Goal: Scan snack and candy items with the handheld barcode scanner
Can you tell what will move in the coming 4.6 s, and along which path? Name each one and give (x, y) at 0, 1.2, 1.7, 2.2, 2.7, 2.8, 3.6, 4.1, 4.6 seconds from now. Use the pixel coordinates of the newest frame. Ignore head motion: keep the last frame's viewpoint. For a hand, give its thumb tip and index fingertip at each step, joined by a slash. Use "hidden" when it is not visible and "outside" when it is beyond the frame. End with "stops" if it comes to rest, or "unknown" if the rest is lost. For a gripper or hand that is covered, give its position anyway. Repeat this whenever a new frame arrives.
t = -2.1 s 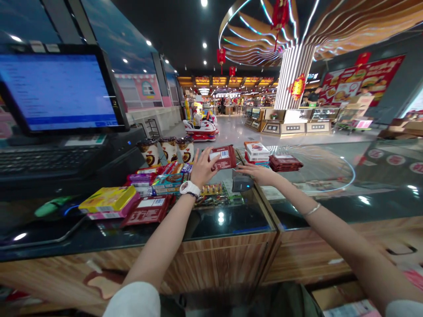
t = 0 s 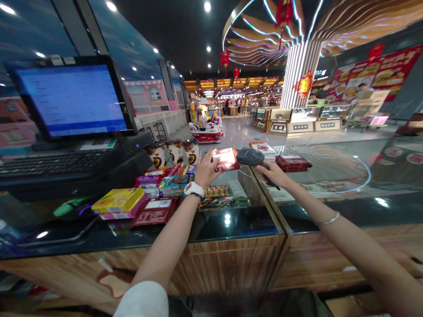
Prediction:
dark gray handheld barcode scanner: (252, 158) (259, 162) (250, 183) stops
dark red snack packet: (225, 159) hidden (224, 158) (225, 158) (226, 158) (226, 158) (192, 206) (157, 217) (158, 218)
right hand: (254, 166)/(258, 172) (254, 175)/(252, 163) (259, 183)/(246, 180) (262, 182)/(245, 178) (242, 171)/(236, 152) (237, 174)/(231, 153) (205, 218)/(194, 206) (169, 229)/(157, 221) (168, 228)/(159, 220)

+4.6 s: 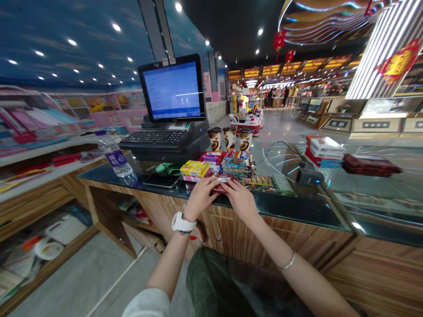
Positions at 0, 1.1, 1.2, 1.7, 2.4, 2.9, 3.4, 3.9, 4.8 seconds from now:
dark red snack packet: (219, 183) (221, 173) stops
dark red snack packet: (370, 162) (370, 162) (370, 162) (370, 162) (370, 162) (370, 162) (362, 151) (365, 152) (359, 142)
left hand: (217, 193)/(223, 183) (219, 192)/(219, 178) (219, 191)/(218, 176) (263, 178)/(264, 163) (342, 175)/(345, 159) (366, 164)/(367, 148) (361, 166)/(359, 151) (363, 165)/(359, 159) (345, 156)/(348, 133)
right hand: (228, 192)/(221, 185) (230, 191)/(225, 183) (230, 191)/(226, 181) (270, 175)/(265, 160) (346, 170)/(345, 152) (367, 164)/(374, 144) (367, 172)/(371, 152) (369, 163)/(374, 161) (365, 150)/(377, 137)

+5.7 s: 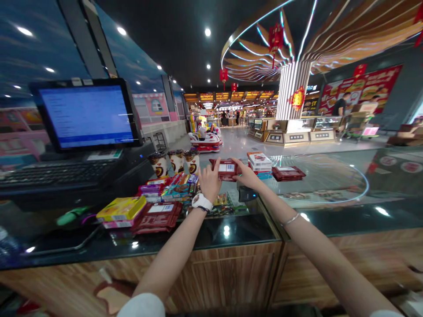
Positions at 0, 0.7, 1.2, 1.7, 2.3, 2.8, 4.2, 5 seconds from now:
dark gray handheld barcode scanner: (247, 193) (247, 193) (247, 193) (247, 193) (247, 193) (251, 191) (259, 161) (252, 168)
left hand: (218, 176)/(218, 158) (225, 178)/(223, 159) (226, 181)/(229, 162) (225, 182)/(228, 171) (224, 180)/(226, 172) (225, 183)/(226, 174) (223, 182)/(223, 173) (222, 183)/(222, 175)
right hand: (235, 178)/(229, 157) (237, 181)/(231, 157) (237, 179)/(231, 161) (236, 180)/(230, 161) (261, 185)/(246, 177) (258, 190)/(244, 185) (263, 168)/(261, 174) (256, 175)/(259, 180)

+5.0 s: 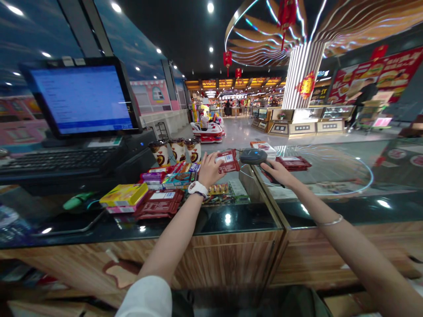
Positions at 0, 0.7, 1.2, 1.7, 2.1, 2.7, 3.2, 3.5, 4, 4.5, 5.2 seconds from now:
dark gray handheld barcode scanner: (254, 158) (254, 158) (258, 155) (253, 177) (252, 181) stops
dark red snack packet: (227, 161) (226, 161) (226, 160) (227, 161) (228, 161) (229, 162) (230, 163) (221, 171) (181, 198) (167, 206) (166, 202)
left hand: (223, 173)/(223, 164) (223, 173)/(224, 164) (223, 172)/(224, 164) (223, 172)/(224, 164) (225, 172)/(226, 164) (225, 173)/(226, 164) (228, 176)/(228, 166) (219, 185)/(219, 173) (181, 216)/(179, 199) (159, 222)/(164, 205) (156, 228)/(155, 211)
right hand: (259, 164)/(261, 170) (259, 165)/(261, 170) (259, 169)/(259, 166) (256, 182)/(248, 172) (261, 182)/(247, 177) (263, 180)/(246, 172) (244, 178)/(236, 163) (234, 186)/(223, 173) (196, 209)/(187, 202) (171, 221)/(165, 215) (174, 221)/(164, 215)

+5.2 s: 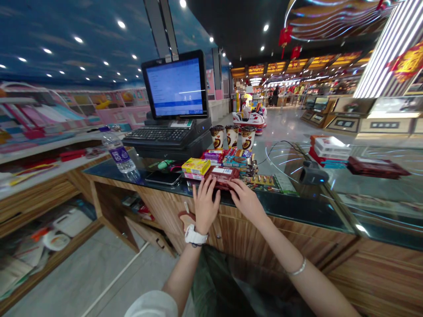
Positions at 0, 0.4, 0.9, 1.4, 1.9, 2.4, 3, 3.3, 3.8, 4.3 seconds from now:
dark red snack packet: (377, 166) (377, 166) (377, 166) (377, 166) (377, 166) (377, 166) (377, 166) (376, 152) (382, 156) (382, 155)
left hand: (218, 192)/(217, 178) (218, 190)/(217, 177) (220, 190)/(218, 175) (264, 184)/(265, 168) (335, 178)/(337, 163) (375, 171)/(377, 159) (362, 166)/(361, 154) (361, 168)/(361, 157) (362, 165)/(356, 156) (361, 166)/(358, 157)
right hand: (232, 190)/(224, 183) (231, 193)/(225, 181) (230, 194)/(225, 177) (271, 182)/(267, 165) (341, 172)/(342, 154) (379, 168)/(377, 152) (367, 171)/(382, 155) (368, 172)/(379, 159) (379, 166)/(383, 161) (375, 170)/(378, 159)

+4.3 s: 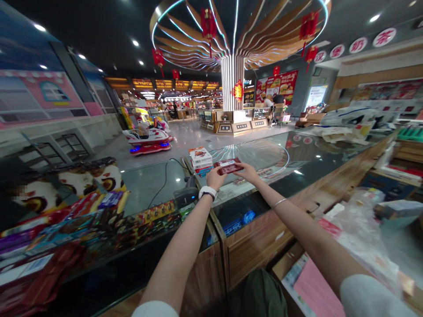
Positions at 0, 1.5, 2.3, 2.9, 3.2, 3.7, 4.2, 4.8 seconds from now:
dark red snack packet: (229, 166) (156, 175) (158, 179) (158, 181) stops
left hand: (226, 174)/(223, 167) (157, 187)/(146, 170) (160, 191)/(152, 170) (161, 193)/(159, 176) (161, 193)/(160, 179) (158, 193)/(157, 179) stops
right hand: (234, 173)/(233, 164) (175, 174)/(174, 161) (171, 176)/(176, 171) (171, 177)/(176, 172) (170, 178)/(175, 172) (198, 181)/(188, 175) (201, 194)/(184, 193) (193, 193)/(183, 188)

